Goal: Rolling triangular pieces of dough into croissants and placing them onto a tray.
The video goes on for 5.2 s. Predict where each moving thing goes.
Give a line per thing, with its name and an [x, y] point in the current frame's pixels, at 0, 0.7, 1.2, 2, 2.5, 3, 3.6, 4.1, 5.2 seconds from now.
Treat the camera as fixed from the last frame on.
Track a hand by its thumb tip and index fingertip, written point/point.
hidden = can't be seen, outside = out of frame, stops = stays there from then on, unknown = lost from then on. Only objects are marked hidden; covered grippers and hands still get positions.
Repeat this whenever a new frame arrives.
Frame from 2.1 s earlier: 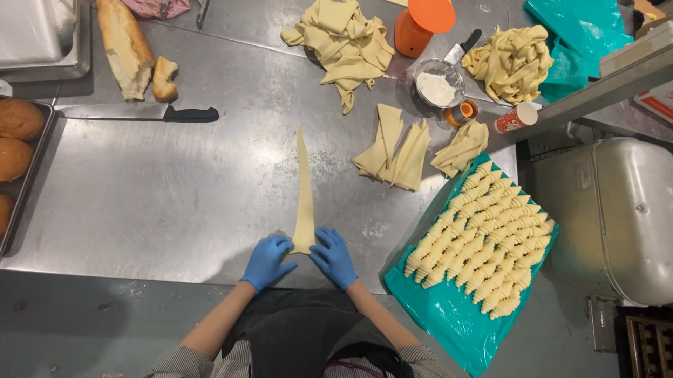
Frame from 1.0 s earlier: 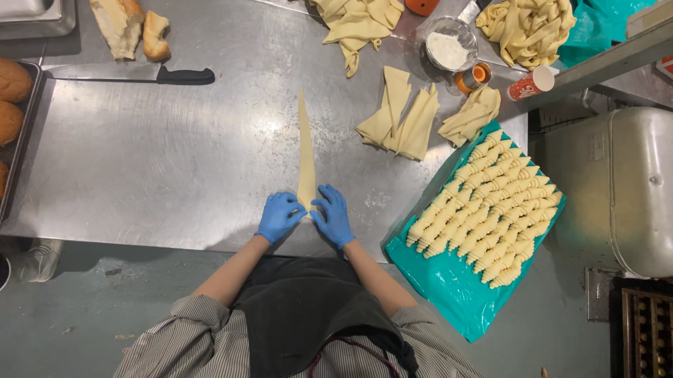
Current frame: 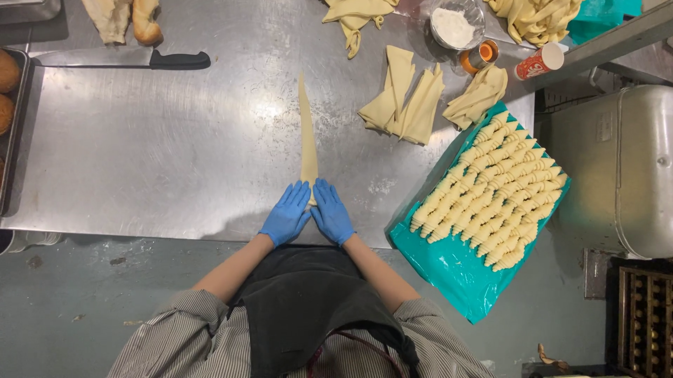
triangular croissant dough piece: [309, 155] [308, 153] [310, 148] [307, 147] [310, 147] [330, 163] [337, 179] [339, 189] [339, 182]
left hand: [310, 215]/[309, 190] [305, 224]/[310, 202] [311, 203]/[309, 183] [310, 199]/[313, 185] [314, 173]/[316, 169] [322, 159]/[330, 153] [327, 177]/[337, 165] [340, 197]/[343, 177] [330, 182]/[340, 167]
right hand: [310, 209]/[315, 185] [312, 222]/[313, 201] [312, 211]/[311, 190] [320, 192]/[318, 173] [331, 183]/[335, 165] [338, 171]/[332, 163] [350, 186]/[354, 188] [349, 198]/[344, 150] [363, 186]/[367, 188]

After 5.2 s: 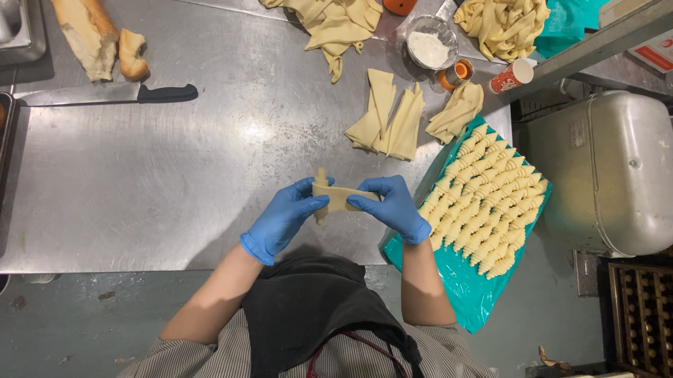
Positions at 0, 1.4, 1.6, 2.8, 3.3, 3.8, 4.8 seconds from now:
triangular croissant dough piece: [329, 197] [329, 192] [328, 195] [322, 192] [322, 190] [315, 190] [320, 182]
left hand: [321, 198]/[329, 183] [330, 200]/[332, 186] [323, 198]/[326, 185] [322, 198]/[328, 183] [319, 195]/[323, 179] [318, 193]/[326, 179] [313, 185]/[323, 176]
right hand: [352, 200]/[356, 202] [344, 197]/[348, 193] [349, 198]/[354, 196] [347, 195]/[347, 190] [352, 192]/[350, 186] [348, 191]/[346, 182] [346, 184]/[345, 174]

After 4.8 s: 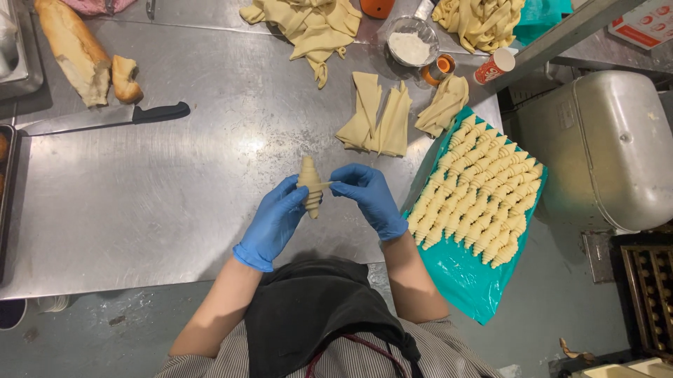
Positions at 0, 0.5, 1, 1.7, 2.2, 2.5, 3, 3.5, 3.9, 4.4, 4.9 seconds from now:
triangular croissant dough piece: [310, 187] [316, 189] [378, 204] [444, 228] [449, 231] stops
left hand: [303, 190]/[313, 180] [300, 193]/[314, 179] [362, 197]/[374, 205] [316, 205]/[319, 211] [291, 191]/[285, 199] [298, 188]/[293, 196] [293, 189]/[287, 193] [292, 189]/[286, 192] [290, 190]/[285, 193] stops
right hand: [336, 186]/[335, 177] [336, 189]/[330, 183] [392, 216]/[371, 189] [440, 224]/[453, 228] [431, 176]/[443, 171] [395, 129]/[413, 121] [384, 129]/[402, 125] [396, 132]/[404, 131] [384, 142]/[389, 133] stops

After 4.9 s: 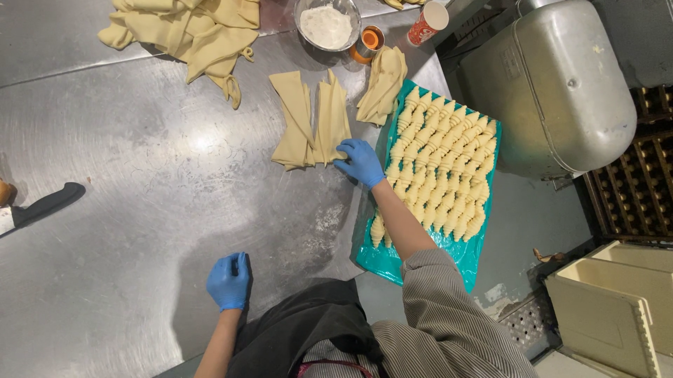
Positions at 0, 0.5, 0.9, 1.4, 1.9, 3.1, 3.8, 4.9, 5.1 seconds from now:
triangular croissant dough piece: [335, 127] [335, 124] [354, 100] [367, 28] [273, 263] [282, 273] [265, 249] [267, 232] [266, 231]
left hand: [243, 254]/[239, 258] [241, 253]/[239, 257] [242, 253]/[239, 258] [230, 234]/[243, 236] [257, 251]/[290, 246] [296, 291]/[301, 283] [290, 289]/[296, 287] [298, 280]/[302, 281] [298, 280]/[302, 281]
right hand: [335, 161]/[339, 148] [347, 145]/[348, 139] [371, 84]/[373, 79] [375, 14]/[376, 6] [308, 233]/[302, 237] [276, 276]/[269, 263] [238, 199]/[238, 201] [226, 153]/[226, 158] [225, 148]/[224, 153]

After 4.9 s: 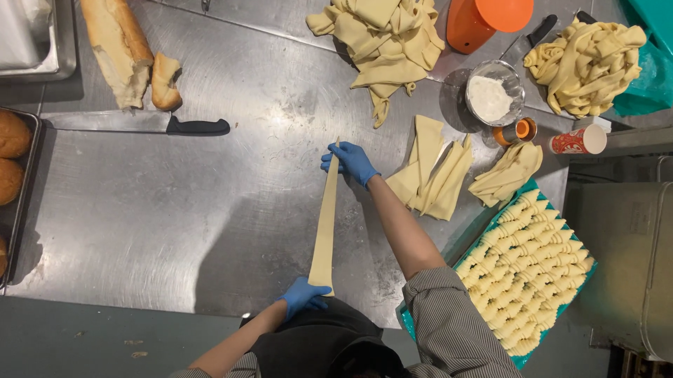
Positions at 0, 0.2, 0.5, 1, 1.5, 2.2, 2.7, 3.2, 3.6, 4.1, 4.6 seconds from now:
left hand: [327, 289]/[328, 291] [327, 289]/[328, 291] [327, 287]/[328, 288] [324, 281]/[324, 286] [326, 288]/[323, 294] [319, 289]/[317, 282] [316, 292]/[315, 284] [311, 288]/[309, 286] [312, 293]/[313, 284] [314, 297]/[324, 277] [316, 290]/[323, 274]
right hand: [332, 147]/[327, 150] [334, 142]/[330, 146] [330, 142]/[330, 139] [347, 153]/[355, 134] [333, 290]/[335, 276] [325, 283]/[329, 277] [329, 289]/[333, 281] [332, 286]/[337, 281] [332, 291]/[333, 279] [324, 295]/[326, 273] [324, 286]/[324, 266]

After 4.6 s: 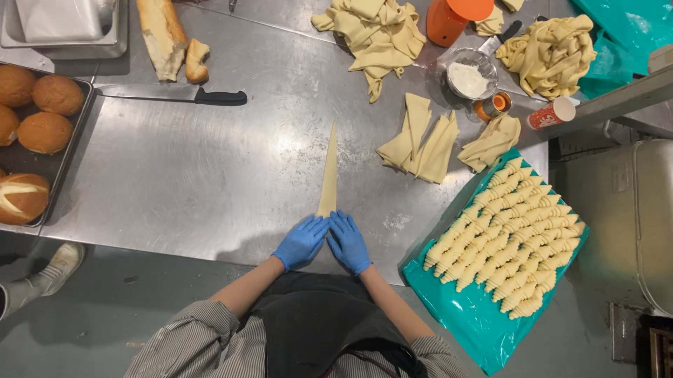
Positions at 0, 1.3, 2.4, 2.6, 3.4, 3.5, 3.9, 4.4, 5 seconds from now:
triangular croissant dough piece: [328, 184] [340, 198] [349, 222] stops
left hand: [321, 239]/[328, 224] [337, 199]/[341, 194] [338, 221]/[342, 208] [337, 220]/[344, 209] [335, 211]/[344, 201] [335, 209]/[346, 198] [341, 212]/[350, 202] stops
right hand: [328, 238]/[328, 218] [352, 199]/[348, 187] [364, 229]/[375, 232] [371, 228]/[384, 233] [375, 223]/[385, 221] [371, 224]/[384, 221] [367, 223]/[382, 221] [368, 226]/[382, 225] [372, 224]/[382, 226]

